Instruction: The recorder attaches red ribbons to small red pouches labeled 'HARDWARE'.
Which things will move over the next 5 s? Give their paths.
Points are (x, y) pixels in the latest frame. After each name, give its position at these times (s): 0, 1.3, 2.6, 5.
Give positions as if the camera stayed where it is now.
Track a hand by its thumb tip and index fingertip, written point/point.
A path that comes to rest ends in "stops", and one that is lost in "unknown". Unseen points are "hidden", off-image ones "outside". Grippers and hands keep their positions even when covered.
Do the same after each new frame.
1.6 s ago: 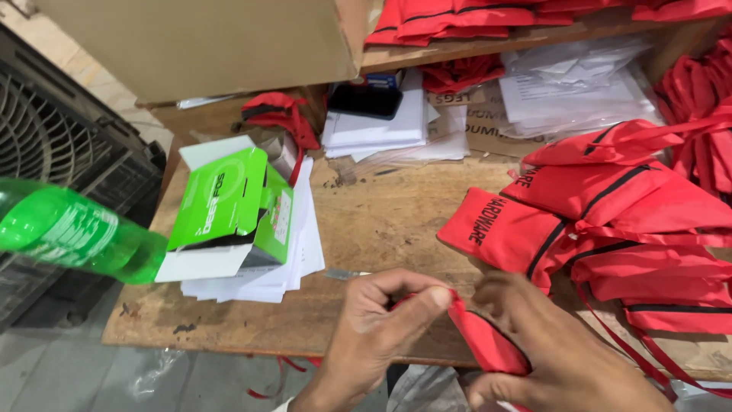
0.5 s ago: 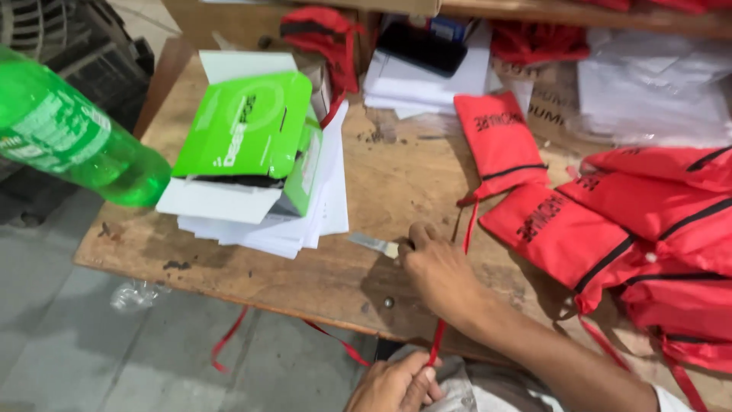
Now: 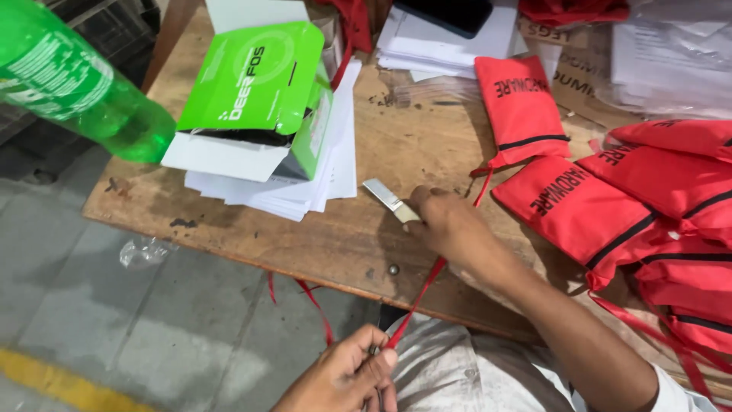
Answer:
small knife with taped handle: (393, 203) (479, 371) (428, 219) (428, 223)
long red ribbon: (417, 300) (487, 351) (509, 367) hidden
left hand: (396, 353)/(391, 362) outside (497, 371)/(492, 365) unknown
right hand: (409, 223)/(417, 203) (538, 402)/(524, 375) (471, 246)/(458, 226) outside

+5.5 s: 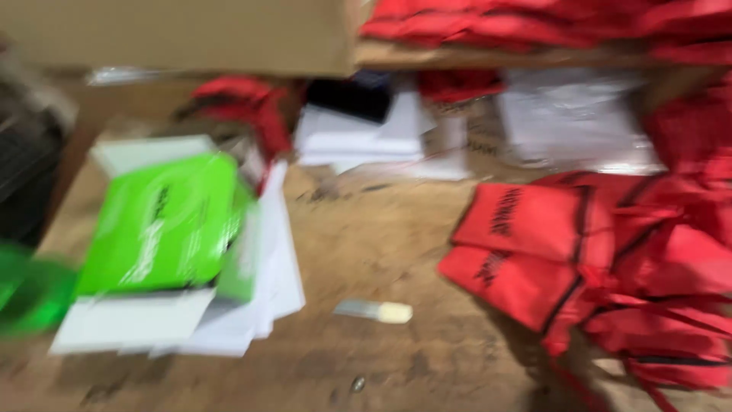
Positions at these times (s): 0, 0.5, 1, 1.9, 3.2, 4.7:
red HARDWARE pouch: (564, 100) (446, 207) (346, 300) (346, 300) (400, 309) (401, 316)
long red ribbon: hidden (387, 334) (297, 380) (395, 374) (490, 388) outside

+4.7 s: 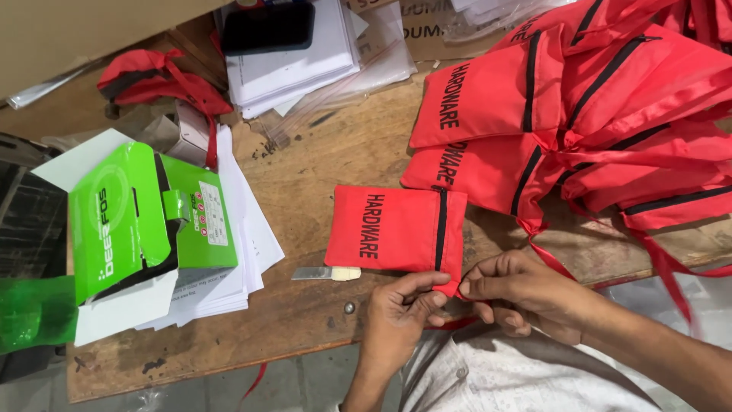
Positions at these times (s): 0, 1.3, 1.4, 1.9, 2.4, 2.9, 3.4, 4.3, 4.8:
red HARDWARE pouch: (396, 230) (390, 234) (391, 235) (390, 232) (390, 235) (392, 239) (374, 237) (472, 381) (460, 309)
long red ribbon: (457, 320) (454, 301) (452, 300) (455, 324) (451, 324) (441, 335) (409, 304) (452, 367) (434, 321)
left hand: (444, 295)/(446, 276) (443, 291)/(443, 284) (442, 292)/(442, 284) (429, 294)/(435, 280) (416, 287)/(419, 276) (422, 309)/(406, 306) (407, 320)/(421, 318) (440, 373)/(463, 343) (435, 349)/(428, 331)
right hand: (469, 287)/(467, 300) (467, 322)/(466, 298) (468, 320)/(467, 300) (463, 298)/(456, 309) (453, 302)/(451, 299) (435, 301)/(429, 291) (422, 293)/(415, 274) (486, 345)/(439, 363) (436, 285)/(442, 290)

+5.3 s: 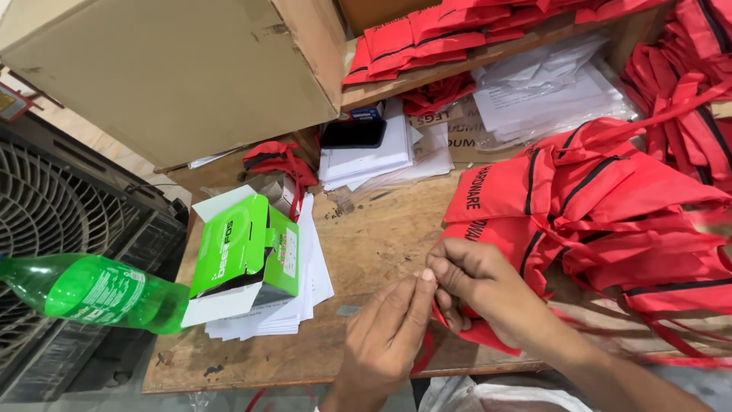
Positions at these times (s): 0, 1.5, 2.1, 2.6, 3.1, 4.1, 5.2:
red HARDWARE pouch: (480, 330) (478, 351) (438, 328) (471, 353) (468, 354) (504, 348) (472, 323)
long red ribbon: (426, 349) (398, 361) (396, 369) (389, 373) (393, 367) (405, 311) (422, 268)
left hand: (424, 307)/(426, 271) (415, 301)/(425, 306) (407, 300)/(413, 305) (417, 309)/(426, 306) (417, 308)/(426, 307) (434, 308)/(442, 300) (419, 283)/(410, 268)
right hand: (434, 263)/(434, 280) (445, 306)/(439, 305) (435, 316)/(432, 297) (457, 304)/(457, 301) (438, 306)/(439, 292) (458, 281)/(439, 276) (428, 267)/(422, 268)

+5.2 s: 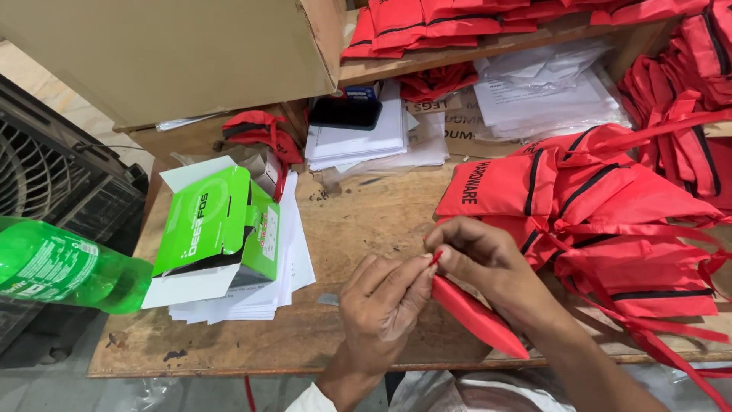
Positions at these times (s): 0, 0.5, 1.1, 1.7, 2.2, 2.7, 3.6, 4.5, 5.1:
red HARDWARE pouch: (478, 317) (467, 322) (458, 337) (475, 347) (477, 339) (458, 344) (364, 168) stops
small knife with taped handle: (329, 300) (329, 300) (329, 300) (329, 300) (329, 300) (329, 300) (329, 300) (446, 324) (424, 322)
long red ribbon: (436, 257) (435, 263) (430, 289) (408, 329) (413, 342) (394, 349) (383, 280) (392, 301) (403, 316)
left hand: (434, 274)/(429, 256) (434, 275)/(427, 260) (424, 283)/(418, 275) (426, 280)/(430, 277) (424, 279)/(433, 280) (415, 269)/(421, 270) (384, 337)/(392, 334) (395, 372)/(421, 380) (414, 390)/(416, 389)
right hand: (440, 257)/(432, 257) (447, 277)/(448, 245) (439, 285)/(431, 261) (447, 283)/(452, 266) (453, 280)/(455, 266) (464, 306)/(458, 305) (389, 233)/(377, 223) (483, 336)/(482, 320) (452, 348)/(441, 328)

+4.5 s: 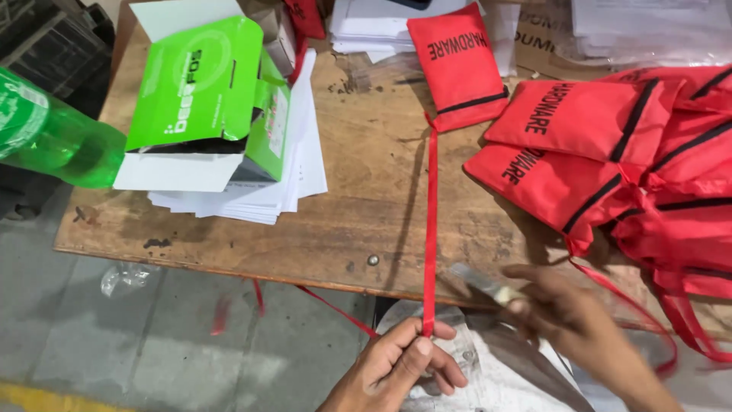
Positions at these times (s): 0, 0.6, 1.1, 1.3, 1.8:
small knife with taped handle: (488, 286) (465, 282) (480, 308) (481, 316) (489, 320)
long red ribbon: (430, 252) (434, 266) (444, 268) (444, 269) (447, 260)
left hand: (428, 338)/(450, 345) (439, 352)/(437, 348) (440, 355)/(442, 355) (440, 357)/(441, 355) (445, 337)/(449, 320)
right hand: (520, 301)/(520, 282) (483, 308)/(472, 283) (491, 322)/(483, 306) (493, 334)/(487, 320) (502, 338)/(492, 327)

